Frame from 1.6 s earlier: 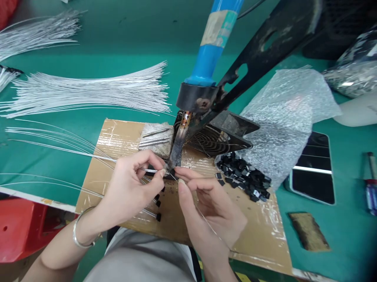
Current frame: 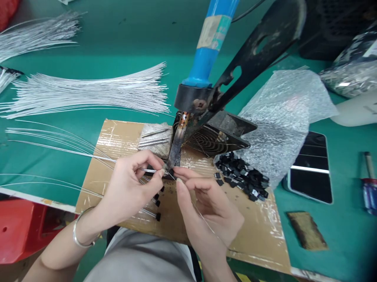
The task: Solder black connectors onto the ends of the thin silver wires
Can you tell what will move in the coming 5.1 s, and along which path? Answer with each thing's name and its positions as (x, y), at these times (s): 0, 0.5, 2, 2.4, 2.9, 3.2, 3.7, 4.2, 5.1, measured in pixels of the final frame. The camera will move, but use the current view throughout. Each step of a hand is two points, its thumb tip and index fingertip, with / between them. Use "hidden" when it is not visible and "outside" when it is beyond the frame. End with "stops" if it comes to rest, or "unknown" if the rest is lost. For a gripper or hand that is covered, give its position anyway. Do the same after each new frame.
thin solder wire: (202, 217) (202, 217) (202, 216) (201, 215) (200, 215) (199, 215) (198, 214) (196, 213) (194, 212)

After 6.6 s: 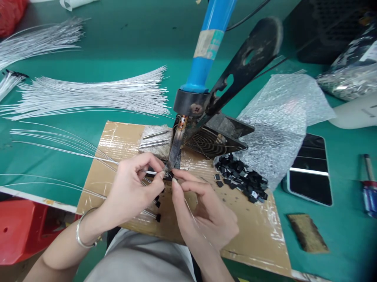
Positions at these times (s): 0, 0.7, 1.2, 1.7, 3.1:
thin solder wire: (191, 211) (191, 212) (191, 212) (190, 212) (204, 220)
left hand: (160, 174)/(161, 178) (161, 173)/(161, 178) (160, 174)/(160, 179) (161, 173)/(160, 178) (161, 182)/(160, 185)
right hand: (173, 186)/(176, 189) (174, 186)/(176, 187) (173, 185)/(175, 188) (174, 183)/(173, 186) (186, 184)/(177, 183)

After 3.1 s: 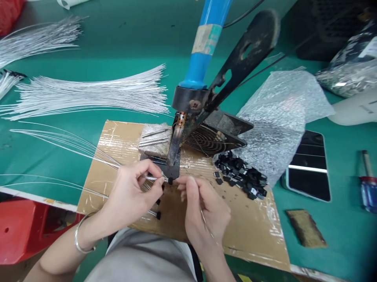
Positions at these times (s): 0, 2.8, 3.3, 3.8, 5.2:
thin solder wire: (203, 217) hidden hidden outside (255, 231)
screwdriver with blue and red handle: (368, 183) outside (358, 280) hidden (215, 202)
orange-handled scissors: hidden outside (320, 211) (178, 224) (138, 183)
left hand: (160, 180)/(160, 183) (117, 186)/(120, 179) (123, 199)/(130, 197) (169, 242)/(176, 225) (143, 186)/(143, 183)
right hand: (185, 181)/(177, 181) outside unknown

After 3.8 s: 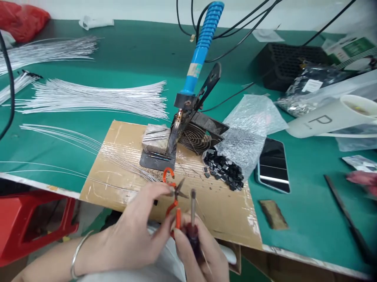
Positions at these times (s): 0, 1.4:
thin solder wire: (206, 262) (230, 199)
screwdriver with blue and red handle: (193, 225) (202, 167)
orange-handled scissors: (174, 199) (142, 168)
left hand: (166, 213)/(173, 192) (146, 169)/(146, 169)
right hand: (172, 228)/(169, 229) (195, 172)/(195, 178)

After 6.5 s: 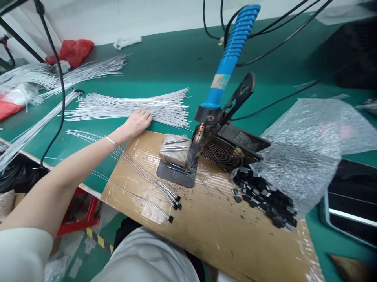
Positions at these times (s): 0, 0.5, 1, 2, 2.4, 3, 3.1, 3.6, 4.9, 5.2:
thin solder wire: hidden hidden hidden (209, 262) (205, 262) (198, 262) (200, 264) (210, 230) (209, 224) (209, 224)
bare thin silver wires: hidden (120, 113) (88, 148) (114, 167) (121, 172) (119, 180) (119, 180) (123, 170) (124, 173) (124, 174)
left hand: (146, 120)/(150, 122) (135, 108)/(139, 110) (126, 158)/(133, 159) (148, 195)/(157, 193) (171, 205)/(170, 213) (180, 206)/(181, 213) (178, 203)/(180, 210) (177, 199)/(175, 206) (178, 202)/(175, 211) (177, 201)/(174, 211)

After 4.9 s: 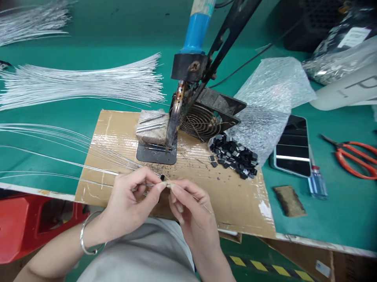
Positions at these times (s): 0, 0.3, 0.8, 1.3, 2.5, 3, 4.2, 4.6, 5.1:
thin solder wire: (194, 197) (194, 197) (197, 197) (196, 199) (194, 200) (194, 202) (195, 195) (195, 198) (211, 194)
bare thin silver wires: (91, 168) (91, 170) (91, 170) (89, 172) (88, 178) (88, 180) (89, 170) (89, 174) (87, 175)
left hand: (161, 183)/(159, 193) (161, 183)/(159, 193) (162, 186)/(159, 198) (163, 186)/(158, 196) (160, 184)/(159, 193) (162, 182)/(160, 190) (160, 183)/(160, 193) (159, 183)/(158, 191) (157, 178)/(157, 181)
right hand: (172, 185)/(167, 189) (171, 185)/(167, 188) (172, 188)/(169, 195) (173, 189)/(167, 191) (171, 184)/(167, 188) (173, 186)/(168, 183) (171, 187)/(168, 192) (171, 185)/(167, 187) (191, 175)/(187, 171)

